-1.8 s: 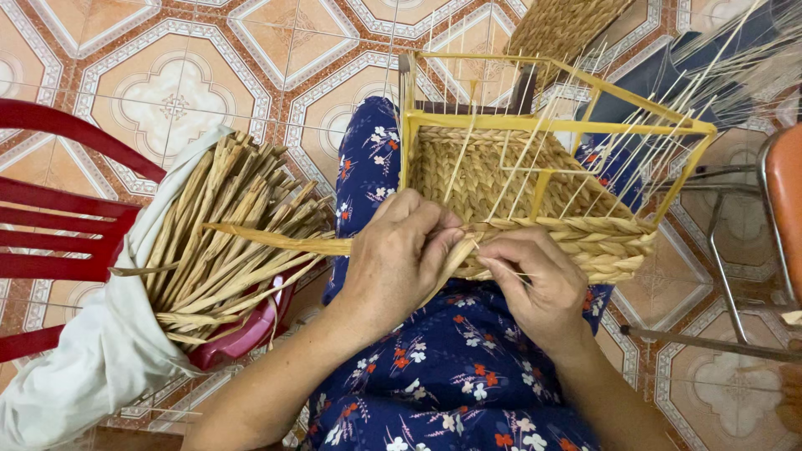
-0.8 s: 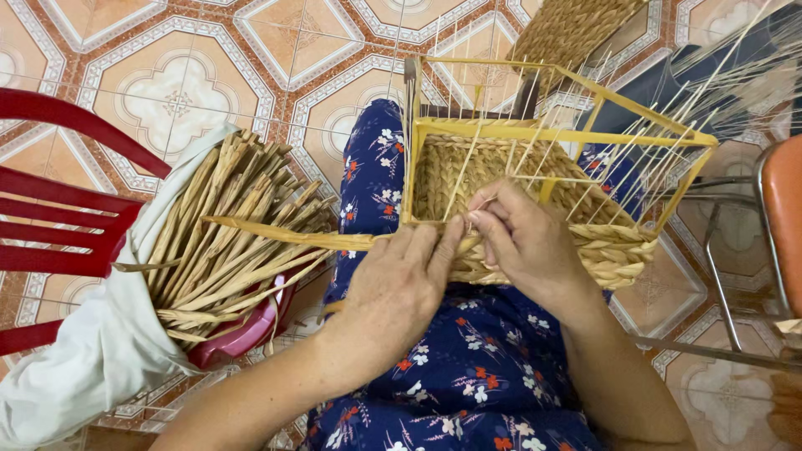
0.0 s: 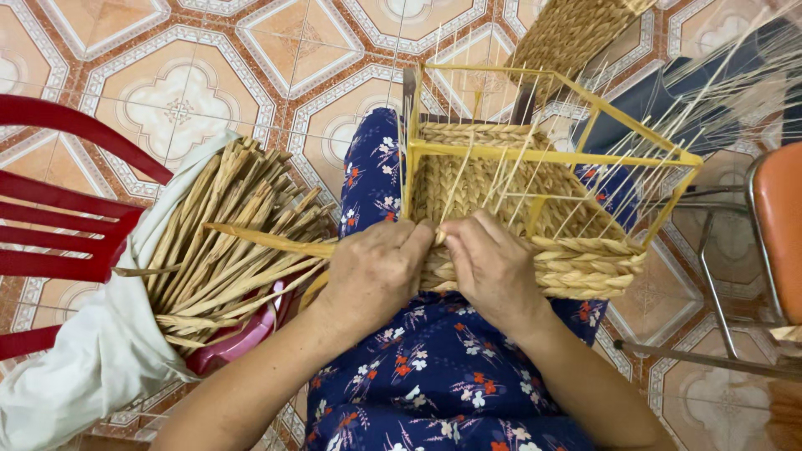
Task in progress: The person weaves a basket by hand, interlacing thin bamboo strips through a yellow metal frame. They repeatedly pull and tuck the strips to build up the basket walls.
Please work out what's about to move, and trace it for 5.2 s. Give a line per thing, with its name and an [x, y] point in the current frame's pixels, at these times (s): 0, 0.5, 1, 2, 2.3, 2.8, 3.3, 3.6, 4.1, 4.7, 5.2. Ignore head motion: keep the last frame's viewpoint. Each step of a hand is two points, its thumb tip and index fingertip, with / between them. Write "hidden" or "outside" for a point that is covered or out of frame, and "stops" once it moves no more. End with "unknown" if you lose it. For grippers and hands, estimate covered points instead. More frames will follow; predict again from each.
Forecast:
shorter flat dried weaving strip: [294, 246] [375, 253] [292, 256] [284, 257] [232, 260] [337, 152] [326, 181] [345, 261] [399, 220] [343, 172] [253, 198]
longer kinked dried weaving strip: [313, 291] [190, 213] [357, 299] [277, 232] [180, 246] [298, 262] [390, 275] [400, 276] [373, 293] [365, 310] [362, 311]
left hand: [419, 247]/[425, 234] [380, 245]/[380, 222] [425, 216]/[425, 211] [394, 262]/[412, 227] [368, 260]/[356, 245] [402, 224]/[403, 215] [397, 205]/[411, 199] [375, 207]/[378, 197] [343, 185]/[353, 187] [264, 175]/[274, 186] [258, 193]/[281, 192]
right hand: [449, 234]/[449, 228] [448, 229]/[449, 218] [463, 219]/[456, 210] [454, 216]/[457, 209] [403, 252]/[407, 235] [433, 227]/[439, 212] [422, 233]/[420, 223] [427, 227]/[431, 215] [425, 231]/[430, 224] [422, 234]/[425, 225] [420, 232]/[419, 222]

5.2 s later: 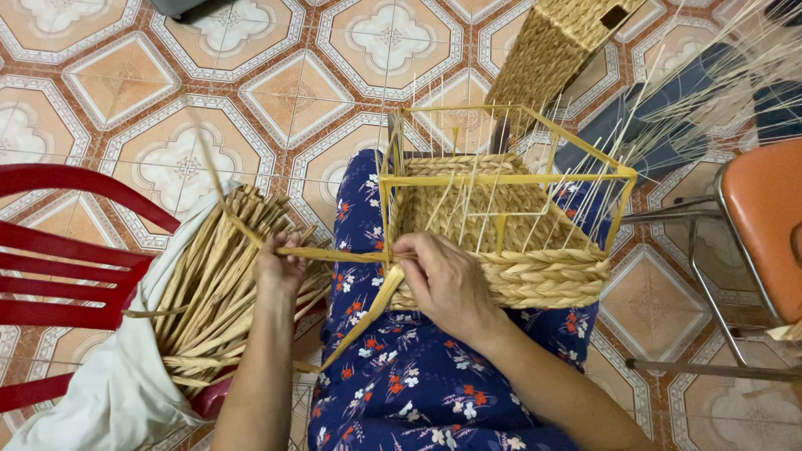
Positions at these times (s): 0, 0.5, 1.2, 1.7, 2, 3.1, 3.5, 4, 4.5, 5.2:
yellow-framed woven basket: [496, 213] [500, 210] [512, 214] [584, 189] [507, 216] [461, 199] [455, 205] [451, 203] [446, 204] [449, 197]
shorter flat dried weaving strip: [257, 238] [271, 241] [271, 238] [441, 229] [521, 316] [516, 237] [498, 205] [546, 296] [415, 227] [385, 245]
longer kinked dried weaving strip: [355, 332] [393, 280] [371, 246] [455, 243] [440, 322] [484, 289] [465, 296] [465, 294] hidden hidden
left hand: [264, 234]/[285, 232] [389, 302]/[376, 297] [395, 254]/[387, 255] [353, 181]/[360, 176] [339, 161]/[345, 155] [496, 260]/[498, 240] [503, 206]/[504, 197] [571, 234]/[576, 229] [541, 243]/[545, 226] [534, 254]/[522, 255]
right hand: [403, 256]/[403, 247] [408, 252]/[405, 243] [392, 262]/[403, 254] [616, 219]/[642, 227] [678, 269]/[713, 273] [589, 237]/[589, 221] [574, 241]/[576, 228] [585, 238]/[581, 228] [569, 242]/[565, 234] [563, 248]/[561, 223]

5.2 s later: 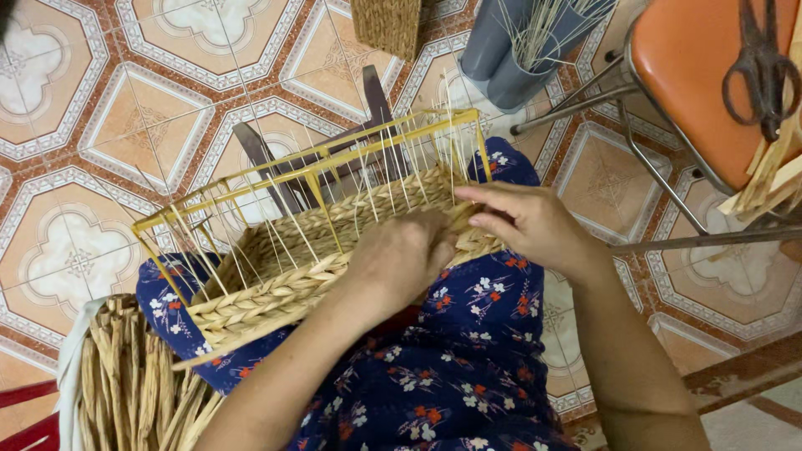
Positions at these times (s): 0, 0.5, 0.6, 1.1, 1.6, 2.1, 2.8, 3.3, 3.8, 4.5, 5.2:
shorter flat dried weaving strip: [276, 326] [250, 353] [245, 359] [422, 268] [444, 236] [407, 232] [385, 156] [388, 111] [285, 215] hidden hidden
longer kinked dried weaving strip: hidden [376, 280] [388, 280] [313, 274] [266, 310] [266, 298] [222, 349] [255, 335] [277, 356] [254, 310] [344, 295]
left hand: [446, 242]/[438, 243] [435, 213]/[456, 190] [448, 194]/[457, 201] [400, 245]/[379, 191] [446, 283]/[426, 215] [396, 211]/[397, 214] [266, 160]/[326, 185] [442, 182]/[445, 183] [392, 238]/[394, 190] [366, 234]/[368, 210] [423, 247]/[429, 225]
right hand: [474, 222]/[461, 192] [465, 201]/[464, 191] [473, 198]/[468, 188] [457, 205]/[445, 197] [459, 193]/[456, 179] [439, 208]/[436, 200] [444, 205]/[448, 199] [455, 197]/[450, 191] [449, 210]/[436, 203] [421, 225]/[417, 209] [428, 209]/[423, 203]

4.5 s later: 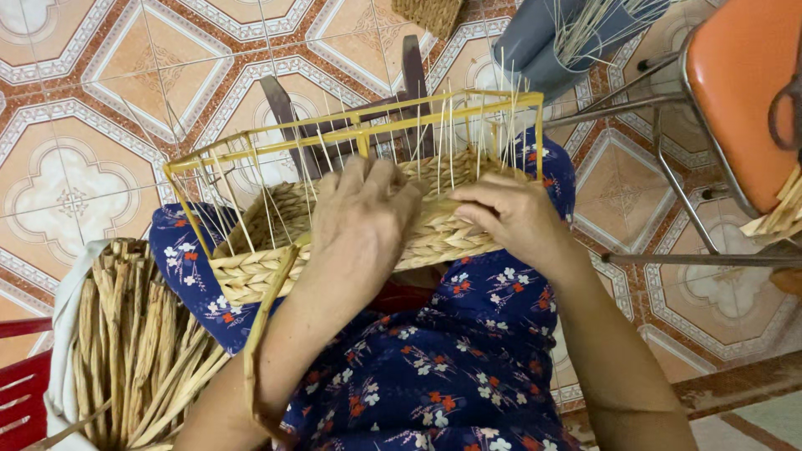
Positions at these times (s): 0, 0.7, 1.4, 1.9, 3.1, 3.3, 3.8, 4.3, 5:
shorter flat dried weaving strip: hidden hidden [349, 234] [514, 72] [418, 219] [374, 245] [269, 308] [402, 238] [393, 260]
longer kinked dried weaving strip: [282, 276] [372, 271] [230, 304] [215, 291] [199, 315] [183, 269] [395, 128] [214, 324] [228, 333]
left hand: [408, 211]/[414, 187] [468, 232]/[476, 210] [421, 245]/[419, 232] [421, 195]/[439, 185] [372, 239]/[398, 206] [393, 233]/[384, 214] [428, 200]/[424, 200] [384, 236]/[378, 224] [394, 250]/[382, 254]
right hand: [457, 210]/[455, 193] [462, 195]/[458, 188] [474, 189]/[465, 179] [453, 192]/[457, 189] [446, 205]/[439, 184] [426, 207]/[426, 197] [445, 193]/[440, 189] [434, 196]/[440, 204] [433, 200]/[437, 202]

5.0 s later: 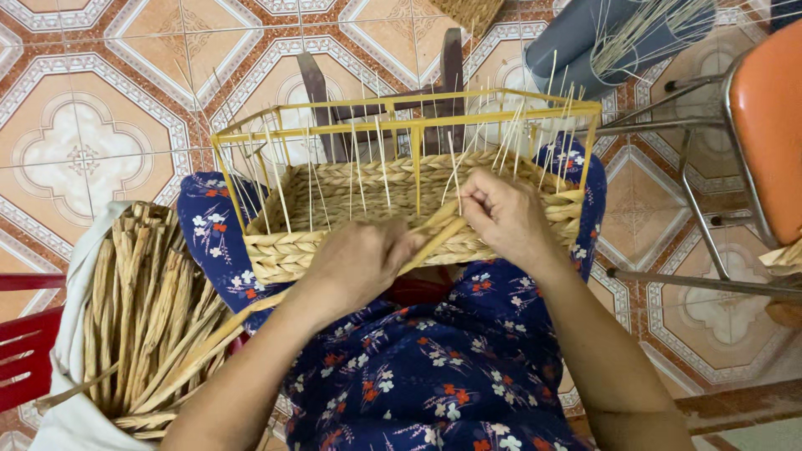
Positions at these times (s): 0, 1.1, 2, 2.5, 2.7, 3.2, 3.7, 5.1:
shorter flat dried weaving strip: [420, 254] [362, 343] [307, 339] [477, 95] [413, 157] [323, 216] hidden [388, 287]
longer kinked dried weaving strip: [251, 309] [260, 313] [257, 262] [259, 276] [257, 323] [257, 310] [185, 204] [500, 110]
left hand: [424, 245]/[409, 247] [458, 216]/[441, 218] [431, 242]/[440, 208] [450, 187]/[448, 194] [454, 225]/[453, 216] [400, 260]/[389, 199] [383, 229]/[374, 212] [379, 221]/[379, 203]
right hand: [466, 199]/[472, 201] [468, 210]/[468, 201] [488, 190]/[478, 179] [467, 193]/[469, 188] [453, 195]/[452, 192] [453, 193]/[450, 183] [432, 209]/[431, 196] [451, 199]/[445, 185]

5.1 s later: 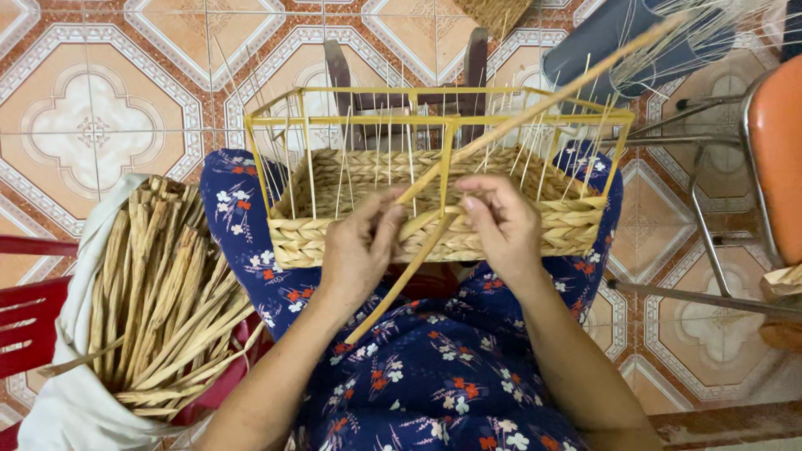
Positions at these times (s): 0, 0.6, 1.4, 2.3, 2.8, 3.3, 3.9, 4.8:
shorter flat dried weaving strip: [401, 282] [402, 276] [376, 178] [417, 210] hidden hidden [379, 219] hidden
longer kinked dried weaving strip: [526, 115] [296, 197] [241, 248] [258, 323] [273, 119] [282, 202] [228, 252] [243, 292]
left hand: [399, 215]/[398, 198] [258, 235]/[271, 235] [412, 208]/[414, 201] [376, 261]/[396, 211] [393, 202]/[381, 197] [386, 237]/[392, 202] [348, 242]/[362, 206] [368, 231]/[365, 212]
right hand: [469, 199]/[465, 184] [593, 207]/[593, 200] [432, 207]/[434, 198] [442, 193]/[437, 180] [410, 197]/[412, 187] [410, 202]/[405, 207] [421, 178]/[413, 178] [392, 207]/[386, 203]

